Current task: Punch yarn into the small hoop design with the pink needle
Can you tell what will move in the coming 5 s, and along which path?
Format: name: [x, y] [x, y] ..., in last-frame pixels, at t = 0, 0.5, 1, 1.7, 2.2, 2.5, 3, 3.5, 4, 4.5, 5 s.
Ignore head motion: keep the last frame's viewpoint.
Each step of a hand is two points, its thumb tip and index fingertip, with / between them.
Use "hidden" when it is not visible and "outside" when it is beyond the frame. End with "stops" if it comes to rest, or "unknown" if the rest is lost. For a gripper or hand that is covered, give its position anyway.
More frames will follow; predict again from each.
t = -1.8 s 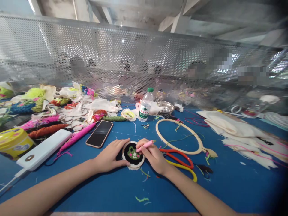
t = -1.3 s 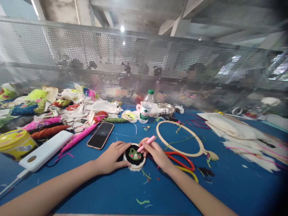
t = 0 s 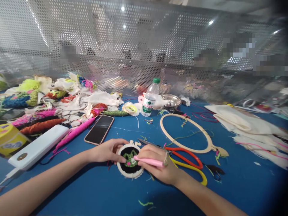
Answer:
small embroidery hoop with frog design: [130, 160] [130, 160] [130, 160] [130, 162] [135, 150] [135, 152] [136, 153] [136, 153] [134, 154] stops
pink punch needle: [150, 161] [155, 162] [154, 160] [147, 166] [151, 167] [152, 153] [155, 154] [148, 161] [156, 154] [150, 156] [151, 145]
left hand: [127, 163]/[131, 149] [128, 163]/[132, 150] [129, 163]/[133, 149] [131, 165]/[135, 152] [133, 154]/[129, 159] [133, 155]/[133, 148] [133, 154]/[134, 147] [134, 157]/[137, 150] [130, 154]/[135, 144] [130, 155]/[136, 145] [130, 155]/[139, 144]
right hand: [141, 164]/[136, 160] [144, 162]/[139, 156] [143, 160]/[139, 157] [138, 162]/[136, 163] [143, 159]/[134, 155] [141, 155]/[138, 152] [144, 155]/[140, 152] [139, 156]/[136, 156] [144, 154]/[140, 153] [139, 155]/[138, 158] [141, 150]/[138, 151]

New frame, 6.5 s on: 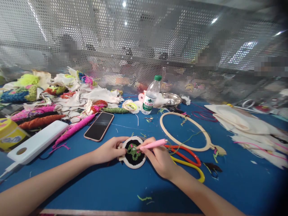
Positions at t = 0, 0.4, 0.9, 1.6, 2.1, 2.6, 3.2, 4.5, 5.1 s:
small embroidery hoop with frog design: [134, 152] [134, 152] [133, 146] [134, 147] [134, 147] [135, 147] [135, 148] stops
pink punch needle: [153, 145] [145, 160] [151, 145] [149, 138] [153, 137] [147, 145] [154, 138] [150, 146] [156, 162]
left hand: [129, 153]/[137, 142] [132, 147]/[137, 139] [128, 150]/[126, 130] [130, 150]/[131, 133] [130, 150]/[130, 132] [131, 151]/[131, 133] [130, 151]/[131, 133] [132, 154]/[131, 136] [131, 159]/[131, 133]
right hand: [143, 147]/[139, 150] [137, 155]/[133, 155] [140, 147]/[137, 148] [141, 143]/[139, 146] [145, 141]/[142, 141] [140, 146]/[138, 148] [145, 143]/[142, 142] [139, 146]/[139, 148] [142, 153]/[143, 156]

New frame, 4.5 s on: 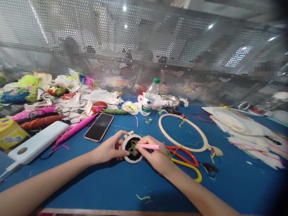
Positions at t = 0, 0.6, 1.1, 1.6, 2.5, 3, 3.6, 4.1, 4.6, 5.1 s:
pink punch needle: [148, 146] [154, 162] [156, 163] [146, 160] [159, 164] [147, 161] [150, 142] [153, 141] [148, 144] [152, 143]
right hand: [137, 146]/[138, 148] [140, 153]/[141, 156] [141, 153]/[143, 157] [136, 151]/[140, 157] [143, 154]/[144, 158] [137, 153]/[140, 157] [142, 146]/[139, 148] [145, 144]/[141, 145] [140, 148]/[138, 150] [142, 147]/[139, 148]

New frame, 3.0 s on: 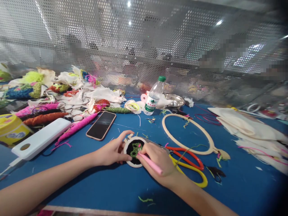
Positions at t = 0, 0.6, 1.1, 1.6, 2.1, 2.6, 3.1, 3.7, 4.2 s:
small embroidery hoop with frog design: [136, 152] [137, 150] [137, 150] [137, 151] [137, 151] [136, 151] [129, 150] [130, 160] [127, 162]
pink punch needle: [151, 163] [154, 143] [158, 141] [153, 145] [156, 143] [151, 144] [150, 151] [148, 148] [134, 140]
left hand: [133, 159]/[134, 134] [133, 156]/[134, 131] [133, 156]/[134, 130] [134, 159]/[135, 131] [133, 158]/[134, 131] [133, 158]/[134, 132] [129, 137]/[133, 133] [132, 147]/[136, 139] [139, 142]/[137, 140]
right hand: [141, 154]/[144, 158] [146, 146]/[143, 148] [149, 145]/[145, 145] [143, 148]/[141, 150] [146, 148]/[143, 149] [142, 146]/[142, 146] [141, 152]/[138, 152] [139, 149]/[138, 157] [132, 154]/[137, 155]

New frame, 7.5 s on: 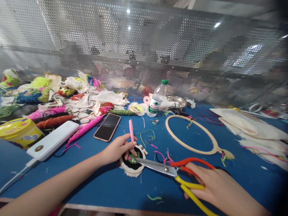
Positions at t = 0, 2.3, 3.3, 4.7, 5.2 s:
pink punch needle: [132, 133] [121, 136] stops
large scissors with red and yellow handles: [175, 173] [189, 157] [192, 160] stops
black yarn spool: [52, 117] hidden [105, 109] [141, 95] [111, 102]
left hand: [137, 142]/[137, 142] [71, 104]/[69, 101] [103, 105]/[102, 107] unknown
right hand: [185, 190]/[184, 173] [195, 165]/[190, 158] [101, 117]/[103, 116] [143, 94]/[139, 96] [116, 106]/[115, 105]

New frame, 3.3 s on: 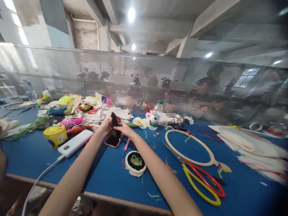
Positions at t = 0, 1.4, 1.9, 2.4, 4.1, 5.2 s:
black yarn spool: [115, 121] [143, 110] [120, 115] [130, 113] hidden [123, 119]
right hand: [113, 126]/[114, 126] [145, 110]/[143, 111] [125, 119]/[124, 117] [131, 114]/[133, 113] unknown

